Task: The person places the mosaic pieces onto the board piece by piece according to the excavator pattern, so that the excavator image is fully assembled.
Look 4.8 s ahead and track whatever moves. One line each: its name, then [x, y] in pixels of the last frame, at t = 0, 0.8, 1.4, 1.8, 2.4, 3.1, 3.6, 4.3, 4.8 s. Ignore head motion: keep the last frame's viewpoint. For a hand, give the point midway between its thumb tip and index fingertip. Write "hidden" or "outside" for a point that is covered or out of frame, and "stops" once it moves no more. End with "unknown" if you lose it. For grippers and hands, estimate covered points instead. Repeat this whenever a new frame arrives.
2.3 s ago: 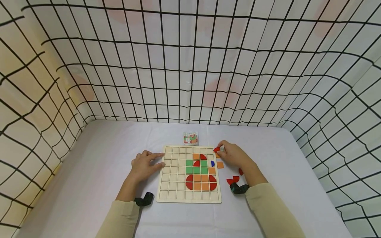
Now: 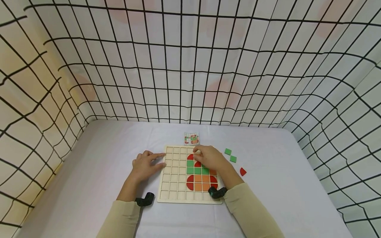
orange square tile: [221, 166] [221, 166] [221, 166] [221, 165] [221, 163] [209, 164] [199, 163] [187, 164] [184, 163]
right hand: [196, 154] [218, 155] [224, 165] [225, 166] [225, 165] [212, 166] [203, 166] [190, 165] [188, 163]

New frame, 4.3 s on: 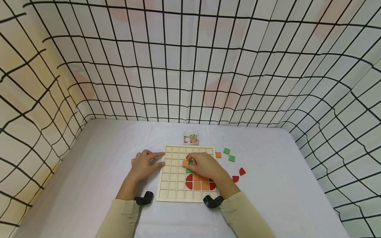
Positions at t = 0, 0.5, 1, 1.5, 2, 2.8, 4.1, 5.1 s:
green square tile: [232, 159] [232, 159] [232, 159] [232, 159] [232, 159] hidden [231, 157] [222, 155]
right hand: [189, 164] [187, 162] [185, 162] [187, 162] [199, 159] [227, 155] [236, 159] [226, 157]

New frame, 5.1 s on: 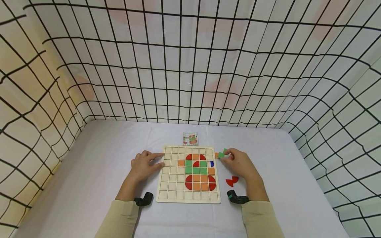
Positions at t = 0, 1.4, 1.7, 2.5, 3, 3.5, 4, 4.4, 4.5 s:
green square tile: [221, 155] [184, 163] [179, 163] [174, 162] stops
right hand: [226, 157] [188, 164] [183, 164] [178, 162] [177, 162] [181, 161] [198, 160] [218, 160] [224, 161]

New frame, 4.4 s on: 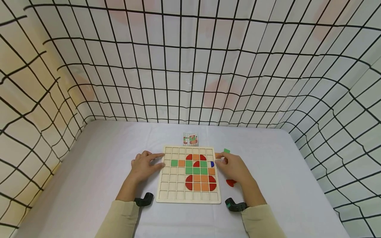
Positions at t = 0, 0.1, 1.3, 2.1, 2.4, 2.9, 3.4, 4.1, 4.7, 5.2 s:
red quarter-circle tile: hidden hidden [239, 170] [233, 166] [227, 166] [218, 167] [207, 166] [185, 165] [173, 165] [168, 163]
right hand: [219, 160] [224, 161] [244, 171] [237, 168] [232, 167] [222, 168] [211, 168] [190, 167] [177, 165] [172, 163]

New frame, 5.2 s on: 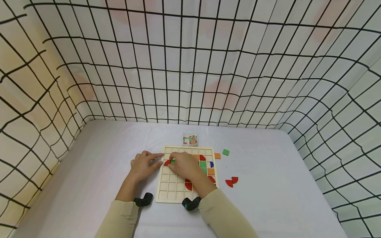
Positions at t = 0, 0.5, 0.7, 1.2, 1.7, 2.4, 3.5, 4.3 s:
green square tile: [226, 152] [226, 152] [226, 152] [226, 152] [226, 152] [226, 152] [220, 153] [185, 161]
right hand: [172, 163] [171, 163] [172, 162] [196, 153] [225, 152] [230, 153] [224, 153] [189, 162]

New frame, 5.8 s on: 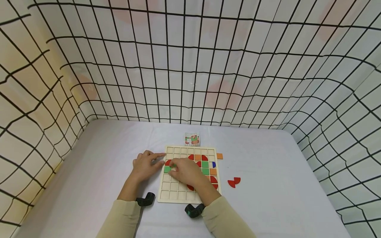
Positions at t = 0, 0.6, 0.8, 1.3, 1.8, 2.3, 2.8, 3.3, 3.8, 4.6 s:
orange square tile: [220, 156] [220, 156] [220, 156] [220, 156] [220, 156] [220, 157] [220, 156] [217, 156] [199, 158] [172, 176]
right hand: [172, 169] [178, 165] [188, 162] [216, 155] [225, 156] [224, 157] [224, 157] [220, 156] [202, 161] [175, 176]

